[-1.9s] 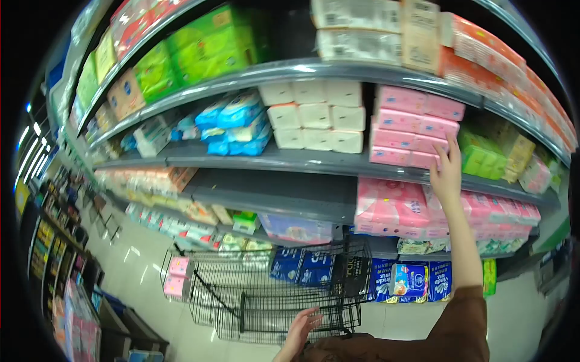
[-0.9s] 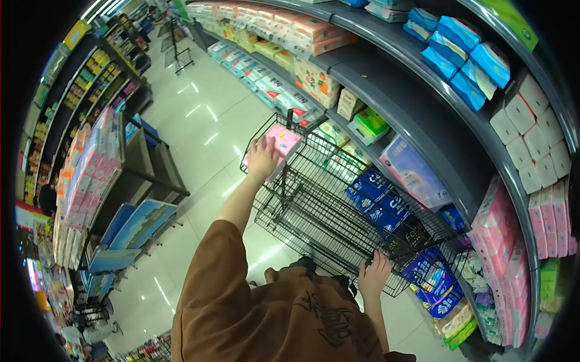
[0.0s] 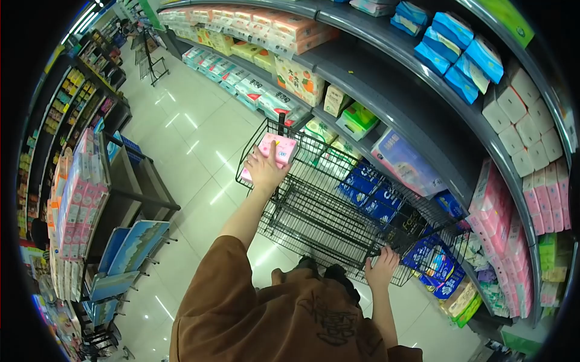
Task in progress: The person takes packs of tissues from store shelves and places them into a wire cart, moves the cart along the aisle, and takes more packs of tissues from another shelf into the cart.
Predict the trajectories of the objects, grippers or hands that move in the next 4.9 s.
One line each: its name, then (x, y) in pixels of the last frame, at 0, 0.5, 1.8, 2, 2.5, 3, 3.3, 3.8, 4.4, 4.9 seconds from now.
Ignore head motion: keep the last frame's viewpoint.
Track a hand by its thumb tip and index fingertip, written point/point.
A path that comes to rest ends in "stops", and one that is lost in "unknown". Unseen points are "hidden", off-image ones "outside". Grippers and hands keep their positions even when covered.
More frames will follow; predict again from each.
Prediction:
small pink tissue pack: (278, 148) (300, 135) (451, 360) (467, 348) (554, 272) (558, 245) (562, 237) stops
small pink tissue pack: (254, 170) (287, 158) (440, 344) (455, 329) (480, 293) (475, 284) (481, 281) (510, 285) (545, 240) (545, 232)
left hand: (286, 166)/(272, 142) (306, 170)/(285, 135) (451, 347)/(457, 337) (469, 328)/(470, 321) (493, 292)/(497, 277) (489, 284)/(490, 267) (497, 275)/(497, 263) (513, 269)/(511, 266) (488, 274)/(488, 270) (490, 274)/(490, 268)
right hand: (370, 260)/(384, 248) (368, 265)/(384, 250) (435, 361)/(444, 361) (454, 349)/(459, 349) (540, 277)/(551, 277) (548, 245)/(552, 242) (526, 277)/(531, 267) (511, 300)/(527, 284) (544, 248)/(550, 257) (552, 248)/(555, 242)

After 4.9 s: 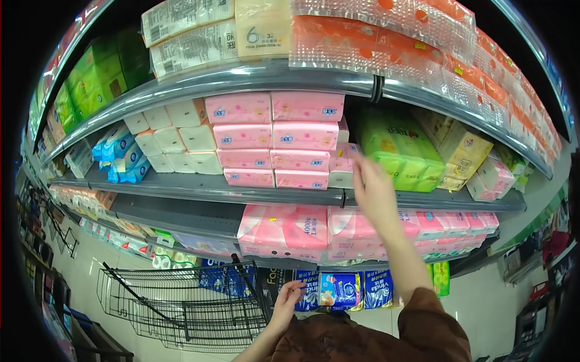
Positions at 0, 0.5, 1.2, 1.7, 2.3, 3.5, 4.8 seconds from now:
left hand: (297, 290)/(300, 282) (297, 298)/(301, 293) (303, 302)/(305, 296) (323, 317)/(323, 311) outside outside (89, 325)/(92, 327)
right hand: (357, 170)/(353, 158) (330, 120)/(339, 120) (344, 119)/(341, 120) (343, 284)/(340, 286) (299, 361)/(295, 361) (112, 350)/(110, 349) (100, 274)/(104, 266)

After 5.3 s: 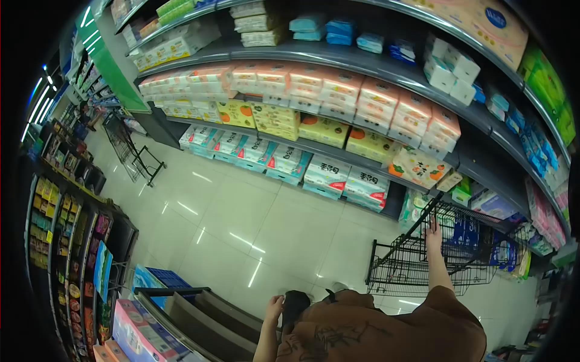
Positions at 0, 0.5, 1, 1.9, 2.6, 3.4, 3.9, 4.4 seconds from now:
black wire cart: (440, 252) (405, 243) (426, 237) (309, 212) (237, 185) (227, 187) (223, 176) (212, 168)
left hand: (282, 297)/(282, 296) (212, 268)/(216, 269) (185, 253)/(189, 255) (159, 194)/(161, 196) (181, 169)/(183, 162) (163, 177)/(165, 168) (164, 163)/(165, 153) (166, 152)/(167, 145)
right hand: (428, 231)/(432, 219) (364, 207)/(373, 196) (338, 190)/(344, 178) (213, 138)/(222, 135) (226, 192)/(231, 187) (233, 197)/(240, 192) (229, 174)/(233, 169) (224, 157)/(228, 151)

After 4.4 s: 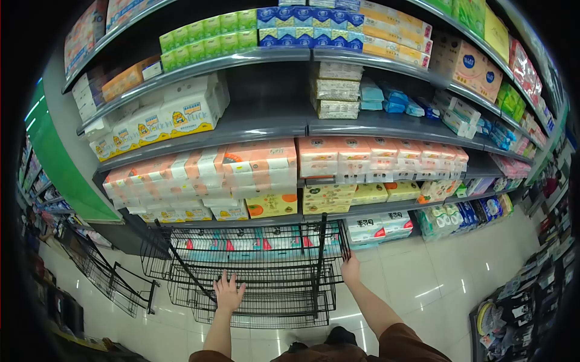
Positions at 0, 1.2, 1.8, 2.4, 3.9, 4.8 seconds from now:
black wire cart: (249, 273) (330, 245) (330, 249) (334, 245) (328, 230) (439, 206)
left hand: (244, 286)/(233, 276) (352, 221)/(340, 213) (351, 223)/(342, 216) (348, 223)/(341, 215) (346, 216)/(343, 225) (443, 208)/(439, 213)
right hand: (347, 259)/(346, 250) (429, 317)/(428, 320) (400, 278)/(400, 278) (394, 320)/(391, 324) (437, 260)/(436, 261) (474, 170)/(473, 169)

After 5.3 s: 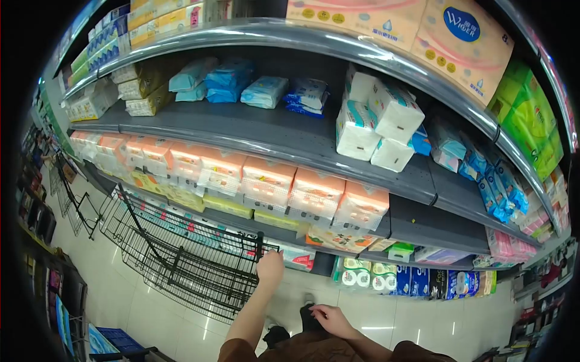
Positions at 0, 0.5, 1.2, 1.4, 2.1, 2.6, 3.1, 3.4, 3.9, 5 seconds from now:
black wire cart: (186, 258) (205, 251) (190, 250) (183, 252) (177, 254) (177, 254) (177, 254) (193, 250) (200, 252) (253, 269)
white and teal tissue pack: (396, 112) (396, 112) (396, 112) (392, 105) (287, 265) (218, 270) (249, 273) (358, 194) (390, 106) (381, 108)
left hand: (281, 253)/(273, 260) (284, 240)/(274, 251) (284, 268)/(276, 275) (283, 279)/(275, 286) (273, 279)/(263, 263) (205, 278)/(214, 265) (244, 286)/(244, 270) (288, 284)/(282, 259) (282, 284)/(281, 271) (270, 272)/(251, 262)
right hand: (315, 312)/(311, 308) (344, 259)/(340, 255) (397, 131)/(430, 116) (378, 114)/(411, 100) (297, 282)/(314, 255) (284, 295)/(281, 279) (273, 298)/(293, 254) (364, 221)/(397, 200) (383, 110)/(418, 101) (369, 335)/(370, 331)

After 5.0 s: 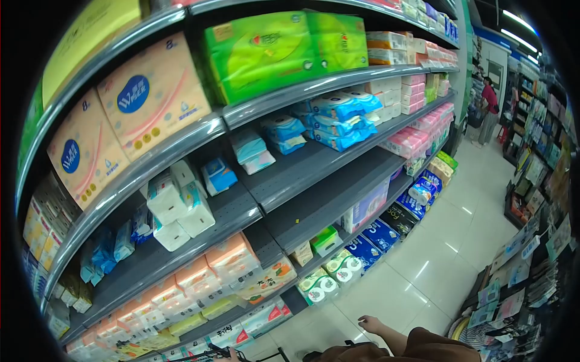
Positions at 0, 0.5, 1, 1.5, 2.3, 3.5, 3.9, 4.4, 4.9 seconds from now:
black wire cart: (213, 356) (230, 361) hidden hidden hidden (449, 244) (455, 239) (446, 237) (436, 236)
left hand: (231, 348)/(216, 351) (238, 349)/(250, 358) unknown
right hand: (359, 325)/(359, 321) (426, 345)/(424, 347) unknown

